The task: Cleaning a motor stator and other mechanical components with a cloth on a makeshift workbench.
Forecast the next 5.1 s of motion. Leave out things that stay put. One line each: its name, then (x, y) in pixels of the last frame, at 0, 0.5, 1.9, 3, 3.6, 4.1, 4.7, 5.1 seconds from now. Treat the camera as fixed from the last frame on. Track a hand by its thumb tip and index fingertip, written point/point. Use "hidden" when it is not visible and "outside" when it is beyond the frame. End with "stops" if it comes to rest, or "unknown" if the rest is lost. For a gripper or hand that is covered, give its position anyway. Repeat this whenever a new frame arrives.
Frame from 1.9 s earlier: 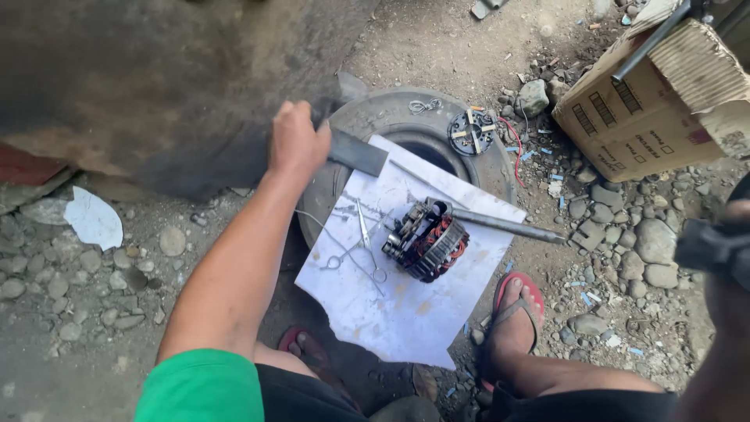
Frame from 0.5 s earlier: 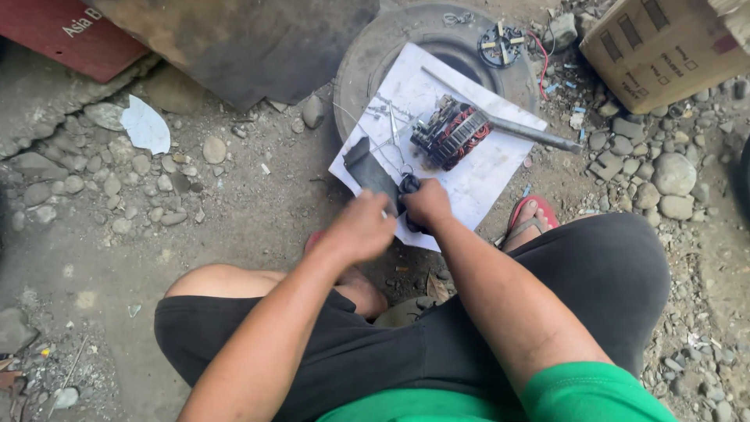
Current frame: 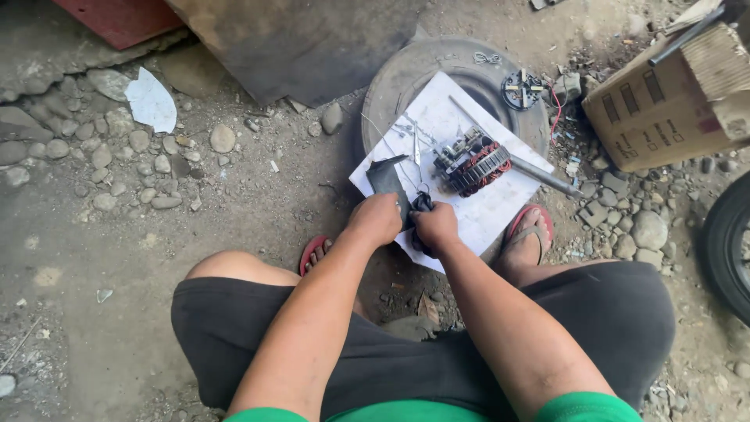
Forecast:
dark gray sandpaper sheet: (388, 188) (379, 166) (416, 162) (417, 128) (410, 148) (414, 163) (426, 167) (425, 156)
dark crumpled cloth: (421, 209) (415, 204) (488, 161) (441, 153) (457, 147) (448, 152) (441, 160) (447, 165)
small metal part: (388, 186) (368, 153) hidden (375, 157) (342, 153) (376, 158) (383, 167) (388, 176)
left hand: (398, 203)/(394, 205) (369, 157)/(370, 147) (432, 182)/(430, 165) (413, 168)/(390, 141) (360, 157)/(367, 152) (394, 160)/(398, 157) (415, 160)/(412, 167) (407, 163)/(411, 172)
right hand: (414, 214)/(421, 213) (411, 212)/(412, 211) (466, 147)/(468, 164) (427, 161)/(430, 162) (438, 156)/(438, 158) (420, 158)/(430, 160) (408, 170)/(419, 168) (415, 164)/(429, 171)

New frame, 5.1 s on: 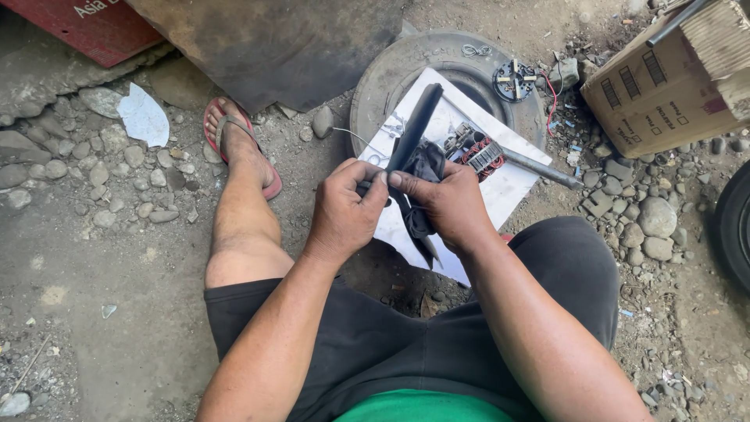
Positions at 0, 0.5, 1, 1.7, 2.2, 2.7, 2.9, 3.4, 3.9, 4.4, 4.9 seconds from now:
dark gray sandpaper sheet: (401, 164) (385, 176) (387, 174) (386, 180) (317, 121) (300, 126) (297, 126) (317, 123) (321, 128) (376, 144) (379, 142)
dark crumpled cloth: (425, 171) (449, 163) (450, 156) (440, 153) (509, 83) (377, 183) (374, 181) (378, 155) (380, 140) (379, 210) (385, 222)
silver scissors: hidden hidden hidden hidden (406, 145) (406, 145) (406, 145) (415, 131) (424, 130) stops
thin bent wire: (355, 137) (355, 137) (355, 137) (355, 137) (355, 137) (355, 137) (350, 118) (357, 93) (373, 78) hidden hidden
left hand: (380, 174)/(386, 181) (332, 156)/(344, 162) (338, 152)/(345, 158) (346, 160)/(354, 167) (275, 112)/(265, 113) (266, 117)/(271, 116) (262, 119)/(267, 119) (286, 122)/(291, 124) (290, 125)/(294, 128) (346, 140)/(344, 142) (364, 164)/(342, 155)
right hand: (392, 172)/(407, 178) (414, 165)/(425, 168) (419, 146)/(430, 157) (414, 166)/(439, 172) (468, 99)/(480, 97) (384, 192)/(380, 190) (381, 195)/(379, 188) (381, 174)/(382, 164) (382, 155)/(383, 148) (391, 217)/(385, 216) (394, 229)/(390, 228)

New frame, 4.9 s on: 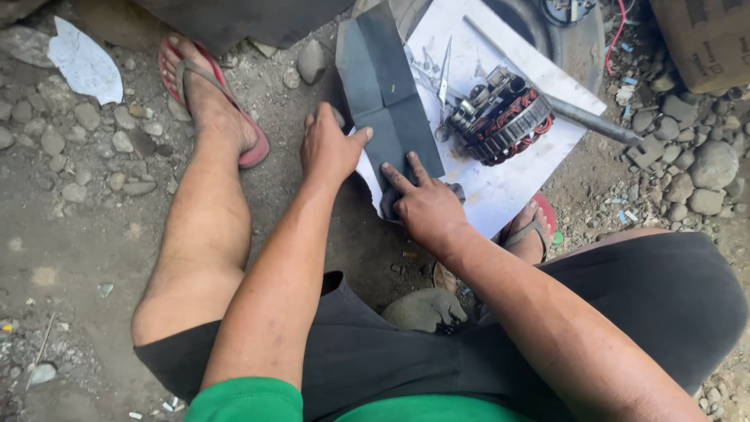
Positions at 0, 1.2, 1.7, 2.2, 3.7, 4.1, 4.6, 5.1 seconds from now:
small metal part: hidden (366, 164) (379, 155) (382, 152) (392, 156) (387, 146) stops
left hand: (365, 133)/(337, 122) (367, 171)/(375, 149) (379, 159)/(380, 149) (385, 147)/(387, 133) (393, 145)/(382, 136) (392, 155)/(386, 141) (384, 169)/(391, 152) (385, 160)/(392, 150)

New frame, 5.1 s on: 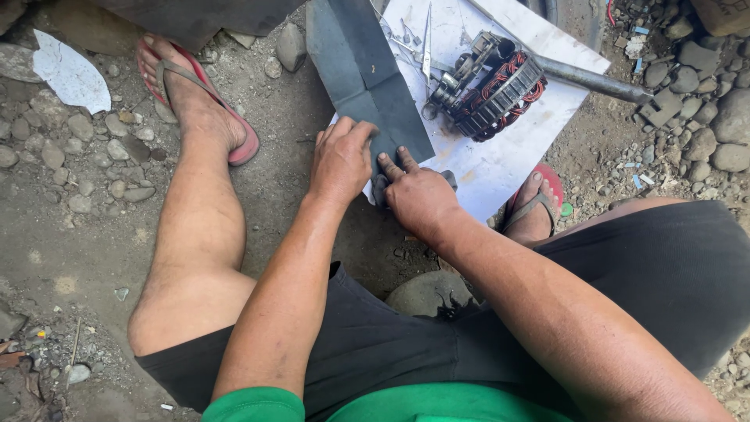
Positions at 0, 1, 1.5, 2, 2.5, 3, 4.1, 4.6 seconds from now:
small metal part: (373, 134) (375, 134) (374, 132) (377, 142) (363, 111) hidden hidden hidden
left hand: (369, 145)/(375, 134) (373, 141)/(371, 135) (372, 141)/(371, 134) (371, 141)/(369, 141) (361, 118)/(359, 110) (371, 131)/(368, 131) (370, 137)/(368, 130) (371, 152)/(371, 135)

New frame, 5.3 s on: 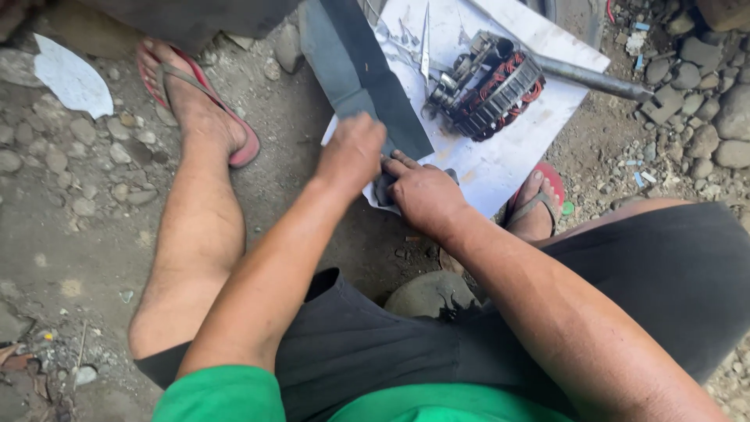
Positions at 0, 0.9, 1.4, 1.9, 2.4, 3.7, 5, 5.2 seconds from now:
dark crumpled cloth: (386, 189) (383, 186) (384, 188) (382, 187) (384, 187) (390, 192) (437, 184) (439, 184)
small metal part: hidden hidden hidden hidden (384, 137) (356, 139) hidden hidden

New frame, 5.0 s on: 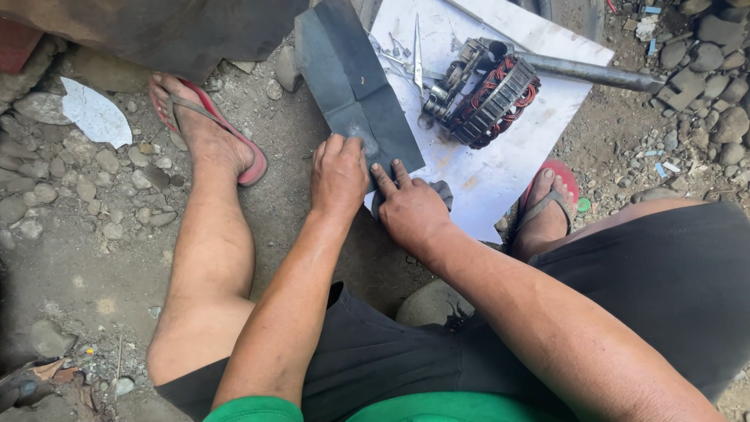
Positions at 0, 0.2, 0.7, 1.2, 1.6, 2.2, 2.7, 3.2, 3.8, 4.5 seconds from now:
dark gray sandpaper sheet: (355, 98) (356, 98) (356, 97) (357, 96) (357, 94) (355, 83) (353, 82) (354, 81) (356, 89) (354, 89)
left hand: (362, 153)/(361, 146) (364, 154)/(362, 148) (359, 134)/(354, 134) (364, 139)/(359, 139) (370, 146)/(362, 142) (386, 109)/(383, 107) (390, 119)/(385, 119) (390, 114)/(386, 115) (395, 135)/(390, 134) (395, 133)/(388, 135)

